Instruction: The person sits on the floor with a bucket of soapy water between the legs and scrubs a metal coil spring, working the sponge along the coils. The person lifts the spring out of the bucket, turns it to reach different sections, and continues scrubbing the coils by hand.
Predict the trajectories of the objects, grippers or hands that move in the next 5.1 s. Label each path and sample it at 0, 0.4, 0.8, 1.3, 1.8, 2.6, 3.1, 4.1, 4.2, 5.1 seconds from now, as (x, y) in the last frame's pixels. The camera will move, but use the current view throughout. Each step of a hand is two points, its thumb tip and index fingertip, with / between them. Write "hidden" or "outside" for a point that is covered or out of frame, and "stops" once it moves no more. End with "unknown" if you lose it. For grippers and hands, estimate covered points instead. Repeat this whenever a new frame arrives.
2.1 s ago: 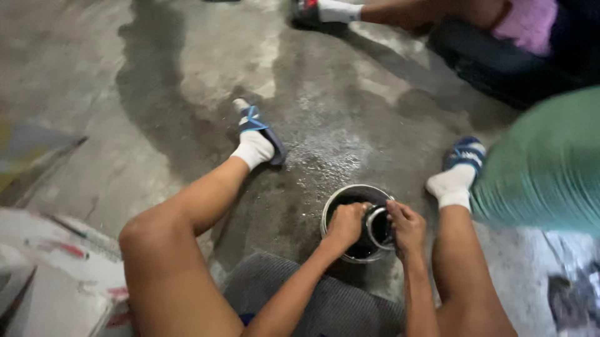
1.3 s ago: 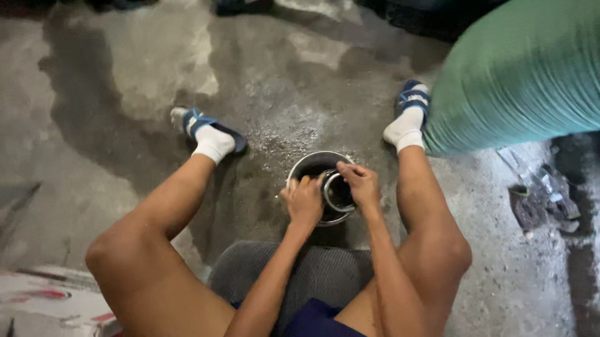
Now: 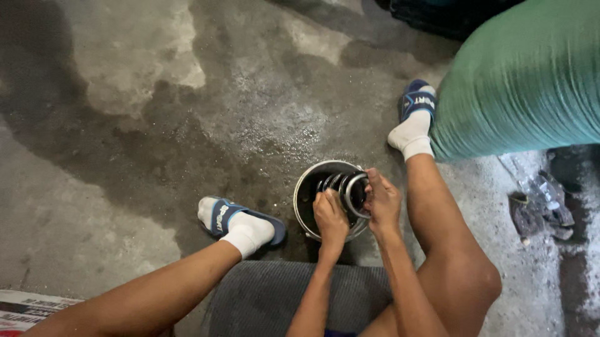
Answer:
black metal coil spring: (349, 191) (347, 200) (346, 195) (350, 195) (347, 201) (356, 209) (352, 200) (352, 202) (351, 203) (355, 205)
small yellowish sponge: hidden (328, 194) (331, 196) hidden hidden hidden (340, 214) (329, 220) (333, 214) (332, 202)
left hand: (331, 190)/(336, 201) (330, 188)/(329, 195) (333, 197)/(328, 209) (332, 192)/(334, 192) (329, 197)/(331, 194) (338, 187)/(337, 195) (344, 212)/(340, 211) (334, 216)/(328, 215) (340, 208)/(332, 208) (334, 195)/(330, 199)

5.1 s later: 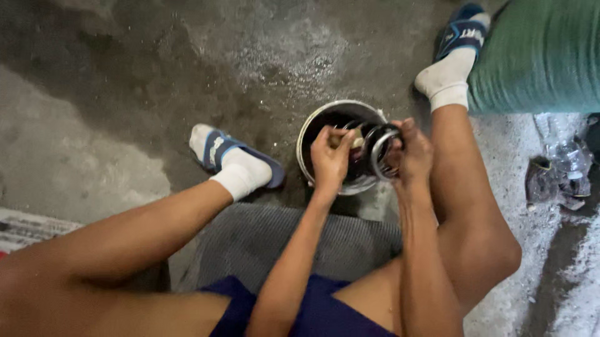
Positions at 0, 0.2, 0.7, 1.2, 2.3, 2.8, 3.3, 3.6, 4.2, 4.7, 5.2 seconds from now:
black metal coil spring: (375, 147) (375, 149) (368, 148) (370, 147) (343, 141) (340, 135) (323, 133) (315, 147) (318, 158) (316, 156) (320, 152)
small yellowish sponge: (349, 140) (350, 138) (344, 153) (348, 155) (368, 119) (392, 118) (359, 152) (344, 138) (332, 159) (331, 151) (333, 146)
left hand: (352, 132)/(346, 137) (352, 135)/(348, 137) (350, 140)/(343, 143) (351, 144)/(338, 146) (355, 115)/(354, 112) (361, 117)/(359, 90) (304, 124)/(298, 107) (305, 151)/(311, 140) (308, 140)/(306, 137) (304, 133)/(302, 131) (307, 125)/(307, 124)
right hand: (409, 122)/(392, 127) (409, 121)/(392, 126) (399, 122)/(387, 128) (408, 119)/(391, 125) (356, 134)/(369, 121) (393, 118)/(385, 110) (369, 143)/(363, 142) (344, 141)/(341, 136) (338, 157)/(340, 153) (335, 144)/(337, 140) (338, 140)/(341, 138)

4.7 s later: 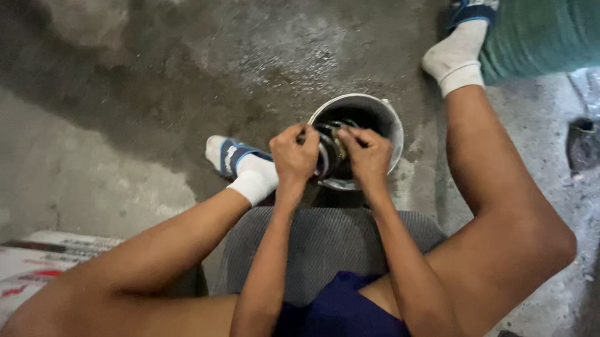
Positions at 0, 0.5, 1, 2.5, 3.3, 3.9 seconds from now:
small yellowish sponge: (339, 142) (341, 137) (344, 150) (352, 147) (346, 143) (361, 142)
left hand: (308, 128)/(307, 126) (310, 120)/(311, 119) (312, 121)/(310, 126) (319, 118)/(318, 116) stops
right hand: (342, 135)/(344, 131) (345, 130)/(348, 128) (349, 137)/(352, 134) (355, 144)/(361, 127) (348, 136)/(349, 129) (371, 126)/(360, 138)

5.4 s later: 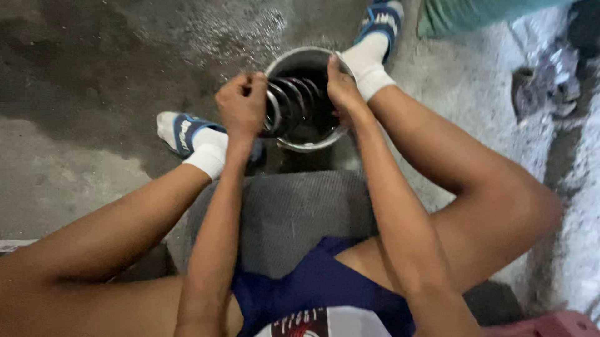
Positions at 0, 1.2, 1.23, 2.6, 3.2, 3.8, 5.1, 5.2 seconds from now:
small yellowish sponge: hidden (345, 91) (345, 92) (303, 102) (311, 119) (299, 99) (309, 112) (306, 99)
left hand: (260, 74)/(256, 82) (274, 72)/(272, 76) (273, 73)/(271, 77) (268, 89)/(268, 88) (268, 91)/(268, 91) (264, 89)/(262, 93) (264, 85)/(268, 83) (265, 81)/(267, 83)
right hand: (331, 51)/(323, 76) (350, 88)/(344, 78) (347, 87)/(342, 79) (302, 105)/(307, 100) (306, 111)/(311, 110) (298, 102)/(303, 101) (305, 106)/(309, 107) (302, 95)/(307, 98)

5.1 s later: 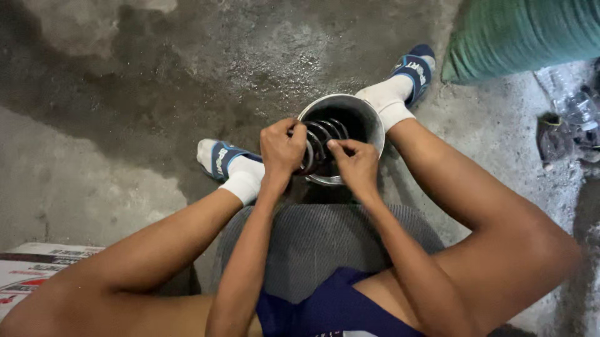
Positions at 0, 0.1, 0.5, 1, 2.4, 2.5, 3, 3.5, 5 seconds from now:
black metal coil spring: (317, 143) (316, 141) (316, 141) (320, 136) (333, 147) (332, 146) (336, 141) (333, 140) (322, 140)
small yellowish sponge: (335, 146) (332, 133) (331, 131) (363, 134) hidden hidden hidden hidden hidden
dark square scouring pad: hidden hidden hidden hidden hidden hidden hidden (362, 117) (335, 124)
left hand: (297, 122)/(300, 120) (298, 119)/(299, 119) (299, 119)/(301, 118) (302, 109)/(300, 113) (346, 116)/(336, 118) (342, 114)/(334, 117) (339, 109)/(332, 111) (331, 107)/(327, 108) (330, 129)/(323, 124)
right hand: (331, 140)/(335, 140) (330, 130)/(333, 132) (330, 130)/(332, 134) (367, 141)/(362, 133) (347, 101)/(339, 118) (345, 100)/(338, 117) (341, 99)/(335, 114) (366, 118)/(363, 116) (344, 129)/(339, 123)

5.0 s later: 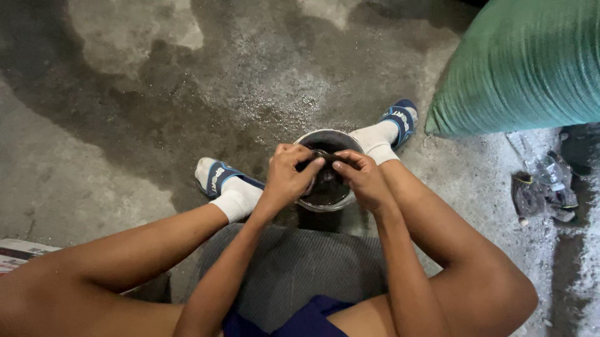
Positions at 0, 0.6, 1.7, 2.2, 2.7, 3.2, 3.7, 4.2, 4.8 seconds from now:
left hand: (322, 161)/(316, 157) (316, 157)/(306, 158) (317, 152)/(309, 154) (310, 152)/(308, 152) stops
right hand: (336, 165)/(332, 159) (343, 173)/(337, 166) (325, 167)/(330, 157) (341, 162)/(337, 152) (324, 163)/(324, 166) (347, 157)/(334, 160) (331, 176)/(331, 164) (327, 171)/(329, 173) (326, 176)/(326, 172)

